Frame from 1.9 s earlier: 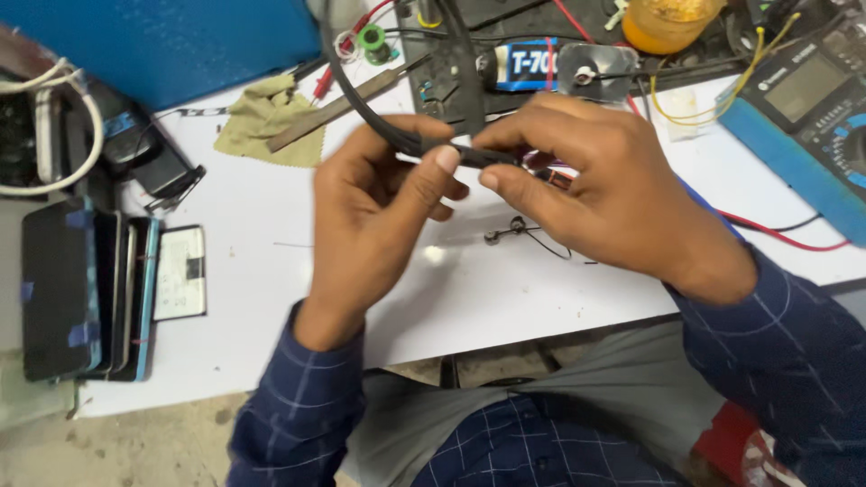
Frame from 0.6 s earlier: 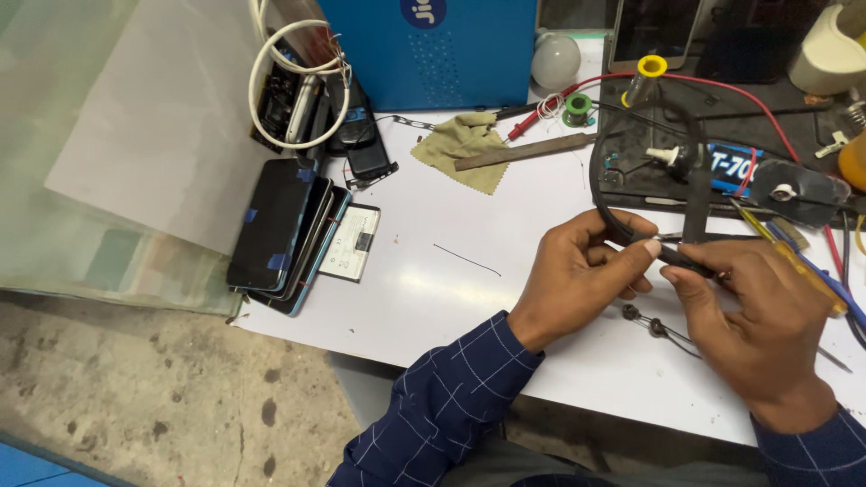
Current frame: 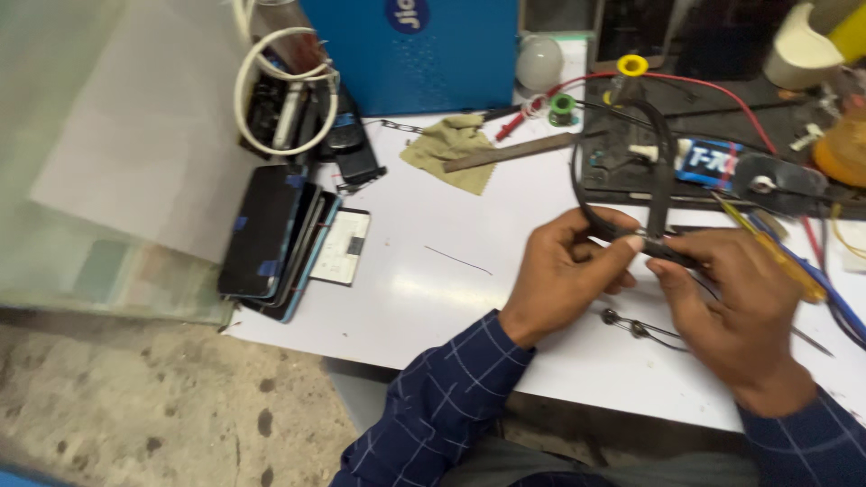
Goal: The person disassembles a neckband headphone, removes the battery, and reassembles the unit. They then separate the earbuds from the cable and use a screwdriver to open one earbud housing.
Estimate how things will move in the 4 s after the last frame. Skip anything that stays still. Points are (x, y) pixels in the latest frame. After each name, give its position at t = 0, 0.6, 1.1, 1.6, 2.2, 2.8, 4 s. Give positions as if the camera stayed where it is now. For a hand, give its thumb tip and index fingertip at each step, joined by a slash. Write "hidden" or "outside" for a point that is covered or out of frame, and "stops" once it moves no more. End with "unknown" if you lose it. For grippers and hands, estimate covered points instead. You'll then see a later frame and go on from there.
black neckband headphone: (622, 173) (650, 180) (660, 182) (775, 149) (768, 146) (725, 156) (686, 249)
short thin piece of wire: (459, 260) (459, 260) (465, 274) (545, 188) hidden hidden hidden
left hand: (631, 245)/(631, 227) (630, 254)/(629, 217) (444, 274)/(441, 265) (512, 187)/(500, 188) (682, 70)/(705, 51) (676, 242)/(677, 229) (662, 257)/(667, 242)
right hand: (653, 262)/(674, 246) (660, 259)/(676, 239) (691, 248)/(701, 243) (789, 248)/(771, 239) (790, 244)/(778, 230) (715, 242)/(745, 220) (703, 268)/(683, 245)

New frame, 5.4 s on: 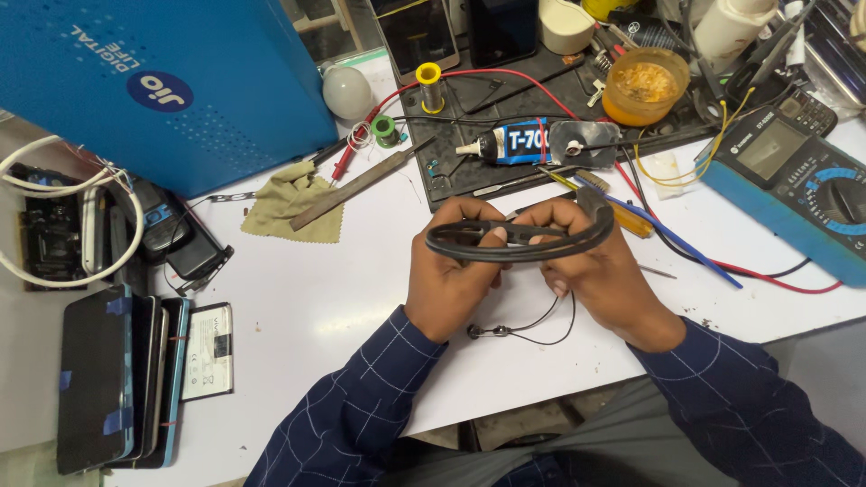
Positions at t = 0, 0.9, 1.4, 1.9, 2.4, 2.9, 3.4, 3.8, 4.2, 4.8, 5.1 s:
black neckband headphone: (520, 238) (508, 237) (504, 247) (503, 233) (496, 233) (492, 232) (494, 235) (507, 214) (516, 142) (487, 113) (497, 111)
left hand: (504, 233)/(500, 226) (508, 233)/(502, 228) (498, 234)/(497, 228) (497, 231)/(497, 223) (495, 232)/(495, 221) (492, 227)/(497, 220) (495, 231)/(496, 218) (480, 222)/(483, 202) (476, 197)/(484, 182) (429, 185)/(442, 165) (437, 170)/(449, 153)
right hand: (534, 240)/(521, 232) (523, 255)/(510, 235) (529, 245)/(513, 234) (529, 242)/(507, 234) (528, 244)/(506, 236) (527, 246)/(499, 236) (529, 239)/(507, 237) (536, 231)/(518, 237) (531, 216)/(511, 195) (565, 197)/(538, 156) (576, 216)/(535, 183)

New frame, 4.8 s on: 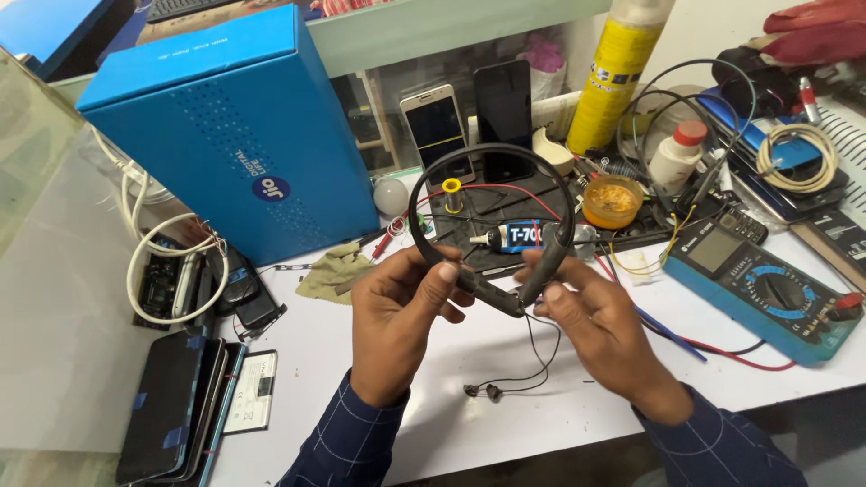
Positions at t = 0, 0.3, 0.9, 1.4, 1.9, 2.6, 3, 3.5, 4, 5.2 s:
black neckband headphone: (491, 223) (498, 222) (497, 221) (432, 261) (454, 238) (428, 228) (446, 218) (372, 251) (386, 290) (391, 308)
small wired earbud with silver speaker: hidden hidden hidden hidden hidden (484, 315) (485, 338) (454, 405) (395, 415) (478, 390)
left hand: (448, 268)/(458, 256) (453, 258)/(463, 248) (507, 300)/(474, 242) (515, 324)/(480, 260) (450, 312)/(451, 278) (313, 319)/(317, 296) (290, 310)/(307, 280) (322, 305)/(333, 283) (352, 301)/(343, 292) (483, 402)/(474, 379)
right hand: (551, 286)/(532, 256) (559, 301)/(529, 276) (530, 307)/(528, 280) (507, 338)/(507, 299) (526, 311)/(517, 298) (585, 246)/(567, 265) (641, 206)/(612, 233) (608, 252)/(593, 279) (512, 361)/(497, 344) (532, 374)/(523, 348)

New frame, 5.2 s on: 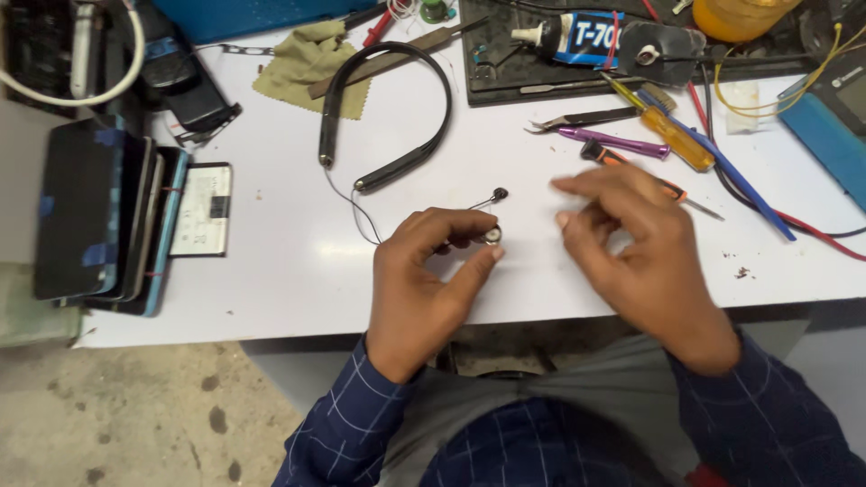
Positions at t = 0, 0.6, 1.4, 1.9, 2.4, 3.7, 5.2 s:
small wired earbud with silver speaker: (492, 235) (530, 183) (537, 193) (531, 161) (527, 172) hidden (542, 169)
left hand: (497, 251)/(490, 222) (508, 188)/(515, 170) (516, 205)/(519, 197) (517, 170)/(518, 157) (507, 181)/(513, 169) (518, 176)/(509, 165) (511, 169)/(524, 157)
right hand: (564, 224)/(560, 191) (545, 184)/(536, 175) (589, 136)/(585, 150) (556, 54)/(550, 27) (535, 196)/(520, 157) (536, 211)/(524, 178) (560, 181)/(539, 168)

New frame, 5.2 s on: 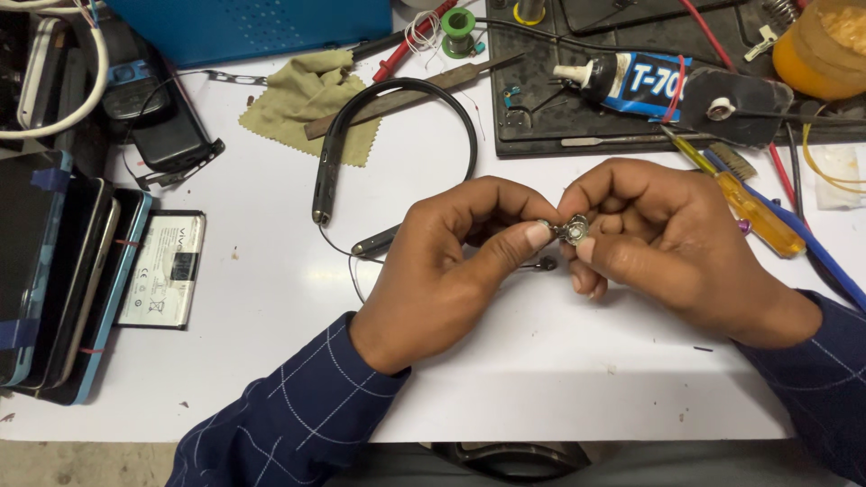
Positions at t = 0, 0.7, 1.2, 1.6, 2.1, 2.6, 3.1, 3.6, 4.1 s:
small wired earbud with silver speaker: (575, 231) (552, 239) (564, 223) (573, 210) (570, 201) (568, 207) (620, 175) (587, 178) (594, 204)
left hand: (542, 234)/(555, 218) (544, 238)/(535, 203) (558, 249)/(535, 212) (571, 265)/(543, 207) (546, 242)/(543, 213) (543, 243)/(536, 209) (535, 238)/(515, 217) (560, 222)/(555, 184) (560, 227)/(564, 217)
right hand: (595, 244)/(569, 226) (568, 263)/(557, 242) (558, 280)/(551, 260) (569, 231)/(561, 225) (573, 217)/(555, 210) (564, 226)/(561, 214) (606, 183)/(609, 190) (588, 192)/(578, 201) (612, 232)/(603, 181)

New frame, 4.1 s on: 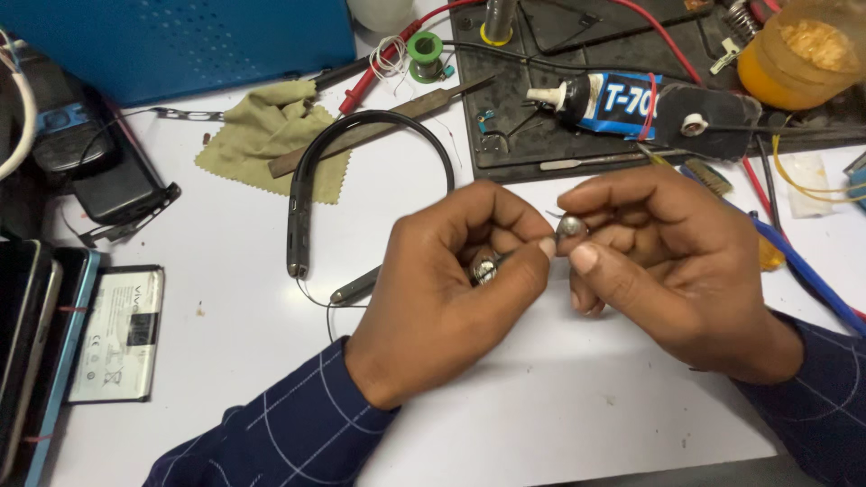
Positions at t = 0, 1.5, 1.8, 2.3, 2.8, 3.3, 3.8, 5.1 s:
left hand: (539, 254)/(541, 243) (547, 264)/(548, 264) (546, 250)/(556, 259) (548, 253)/(551, 258) (551, 250)/(557, 256) (548, 243)/(554, 261) (550, 246)/(557, 262) (551, 251)/(558, 240)
right hand: (590, 252)/(577, 201) (600, 243)/(566, 227) (599, 242)/(566, 229) (594, 253)/(576, 225) (602, 242)/(574, 236) (605, 232)/(567, 244) (610, 229)/(571, 242) (608, 223)/(574, 235)

